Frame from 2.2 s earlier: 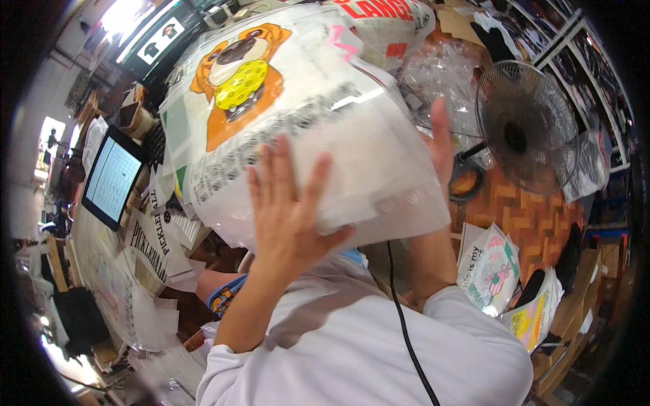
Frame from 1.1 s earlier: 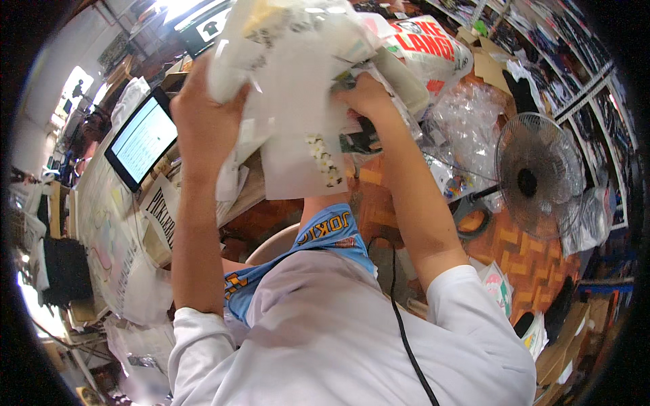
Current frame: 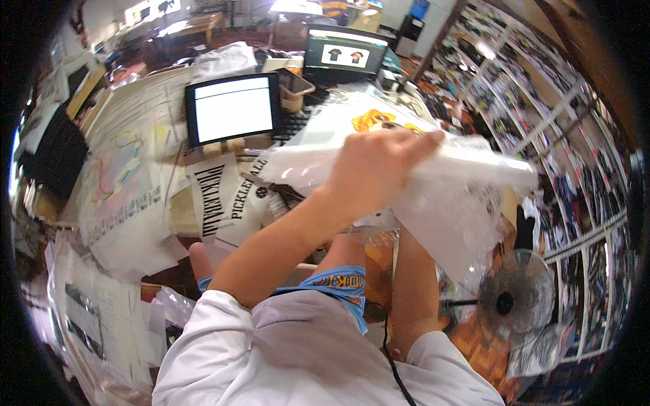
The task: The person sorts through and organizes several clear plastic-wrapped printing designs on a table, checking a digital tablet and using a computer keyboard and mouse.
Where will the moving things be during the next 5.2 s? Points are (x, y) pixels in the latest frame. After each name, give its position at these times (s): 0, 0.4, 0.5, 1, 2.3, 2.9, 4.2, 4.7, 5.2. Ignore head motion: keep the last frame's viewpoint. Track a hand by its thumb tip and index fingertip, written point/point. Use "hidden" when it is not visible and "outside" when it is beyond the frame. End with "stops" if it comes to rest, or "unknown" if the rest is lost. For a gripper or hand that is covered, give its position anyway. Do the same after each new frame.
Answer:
stack of transfer sheets with dog print: (406, 157) (385, 150) (365, 130) (169, 1) (138, 151) stops
left hand: (414, 161)/(437, 138) (429, 191)/(445, 160) (408, 173)/(424, 131) unknown
right hand: (405, 170)/(405, 169) (393, 152)/(383, 151) (350, 125)/(340, 126) (125, 17)/(119, 31) (434, 153)/(442, 141) (435, 155)/(437, 147) (434, 154)/(437, 146) (445, 142)/(448, 137) (358, 139)/(351, 128)

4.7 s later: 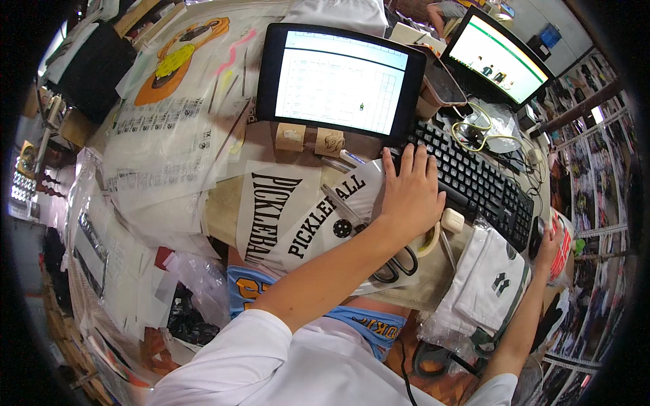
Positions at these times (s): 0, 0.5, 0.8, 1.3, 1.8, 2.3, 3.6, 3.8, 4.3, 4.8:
left hand: (441, 193)/(429, 156) (434, 188)/(421, 153) (438, 189)/(429, 155) (444, 196)/(445, 165) (436, 193)/(436, 154) (442, 201)/(447, 168) (440, 192)/(440, 166) (441, 192)/(441, 168) stops
right hand: (548, 224)/(553, 218) (483, 193)/(481, 174) (477, 194)/(470, 178) (482, 194)/(473, 179) (489, 190)/(482, 178) (481, 193)/(475, 178) (488, 190)/(489, 180) (488, 190)/(488, 179) (484, 191)/(485, 181) (484, 193)/(484, 184)

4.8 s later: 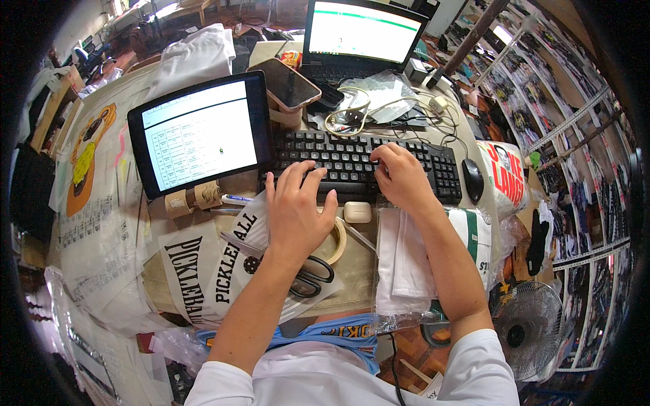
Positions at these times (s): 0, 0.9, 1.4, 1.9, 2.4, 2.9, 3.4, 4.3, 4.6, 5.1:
stack of transfer sheets with dog print: (96, 191) (96, 191) (92, 213) (91, 208) (95, 211) (89, 206) (78, 217) (67, 223) (73, 215) (87, 210)
left hand: (330, 194)/(321, 172) (105, 182)/(98, 174) (73, 201)/(73, 198) (103, 218)/(102, 194) (102, 233)/(96, 227) (81, 232)/(87, 229) (73, 241)/(63, 230) (47, 231)/(40, 221) (55, 231)/(48, 222) (72, 236)/(67, 226)
right hand: (382, 168)/(378, 160) (392, 145)/(381, 139) (156, 246)/(150, 242) (114, 203)/(123, 188) (128, 183)/(140, 160) (84, 200)/(94, 185) (86, 175)/(107, 156) (98, 189)/(105, 157) (134, 184)/(141, 155) (121, 198)/(122, 172)

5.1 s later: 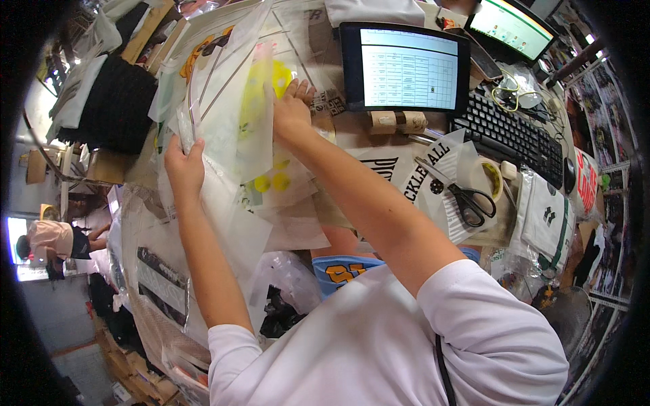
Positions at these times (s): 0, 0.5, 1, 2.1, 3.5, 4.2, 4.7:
stack of transfer sheets with dog print: (218, 117) (198, 111) (217, 115) (192, 131) (223, 140) (222, 141) (158, 131)
left hand: (199, 141)/(190, 131) (172, 140)/(166, 130) (231, 137)/(209, 103) (183, 125)/(170, 92) (181, 154)/(193, 127) (191, 141)/(184, 141) (129, 187)/(128, 186)
right hand: (271, 109)/(273, 84) (252, 100)/(253, 93) (218, 98)/(235, 92) (287, 101)/(287, 92) (312, 67)/(299, 83) (299, 74)/(301, 75) (238, 121)/(259, 96)

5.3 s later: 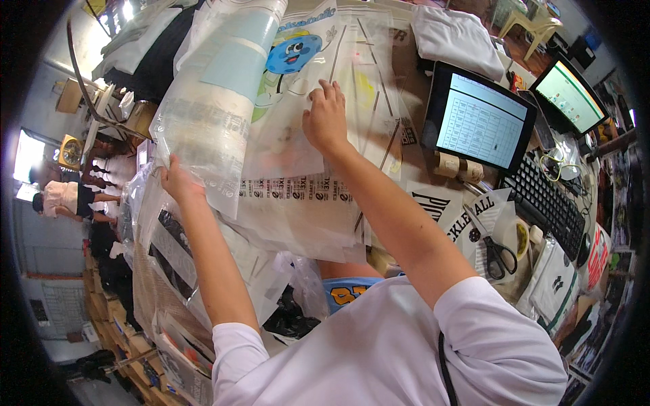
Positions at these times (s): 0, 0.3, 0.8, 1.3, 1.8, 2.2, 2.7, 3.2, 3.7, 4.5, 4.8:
stack of transfer sheets with dog print: (215, 110) (218, 102) (214, 119) (251, 132) (263, 141) (257, 165) (275, 164) (285, 147) (252, 168) (252, 168) (292, 150)
transfer sheet with blue cartoon ball: (289, 96) (254, 88) (312, 91) (365, 100) (373, 119) (380, 113) (384, 111) (404, 127) hidden hidden hidden
transfer sheet with yellow sun and stars: hidden hidden hidden hidden hidden hidden hidden (277, 124) (350, 117) (379, 162) (398, 179)
left hand: (173, 154)/(170, 154) (175, 151)/(166, 155) (153, 150)/(146, 150) (186, 187)/(183, 189) (252, 157)/(220, 157) (386, 190)/(368, 160) (306, 166)/(265, 154) (259, 161)/(227, 160) (367, 158)/(337, 119) (329, 154)/(297, 131) (259, 174)/(224, 177)
right hand: (305, 110)/(311, 93) (242, 84)/(243, 82) (357, 65)/(356, 70) (441, 100)/(436, 89) (435, 136)/(428, 116) (424, 141)/(416, 133) (417, 139)/(414, 136) (417, 144)/(414, 134) (431, 134)/(422, 137) (439, 131)/(431, 133) (439, 127)/(426, 137)

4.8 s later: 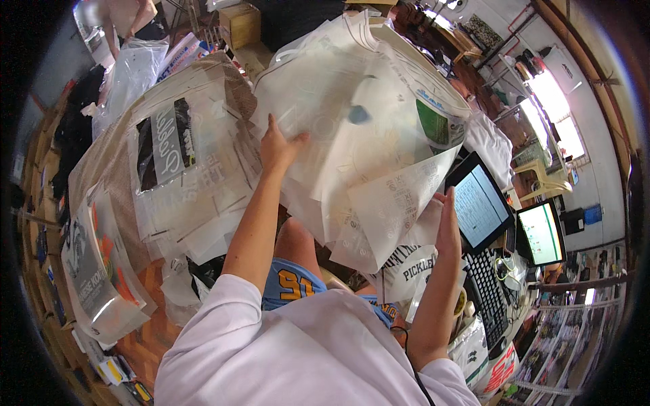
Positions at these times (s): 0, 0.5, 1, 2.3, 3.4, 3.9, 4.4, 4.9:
stack of transfer sheets with dog print: (335, 137) (320, 139) (320, 139) (340, 137) (340, 139) (315, 104) stops
transfer sheet with yellow sun and stars: (396, 208) (414, 204) hidden hidden hidden hidden hidden hidden
transfer sheet with green pickle and yellow ball: (330, 127) (380, 114) (415, 157) (407, 163) (414, 174) (401, 158) stops
transfer sheet with pastel court print: hidden (319, 119) (319, 119) (332, 114) (315, 104) (292, 95) (285, 92) (294, 93)
left hand: (299, 134)/(268, 115) (404, 163)/(407, 129) (419, 195)/(439, 172) (330, 138)/(314, 116) (282, 82)/(282, 45) (237, 102)/(228, 74) (225, 127)/(210, 108) (239, 148)/(231, 137)
right hand: (450, 189)/(431, 193) (455, 190)/(433, 192) (458, 197)/(433, 195) (434, 193)/(427, 190) (437, 187)/(434, 196) (507, 273)/(499, 264) (498, 346)/(509, 345) (495, 345)/(503, 342)

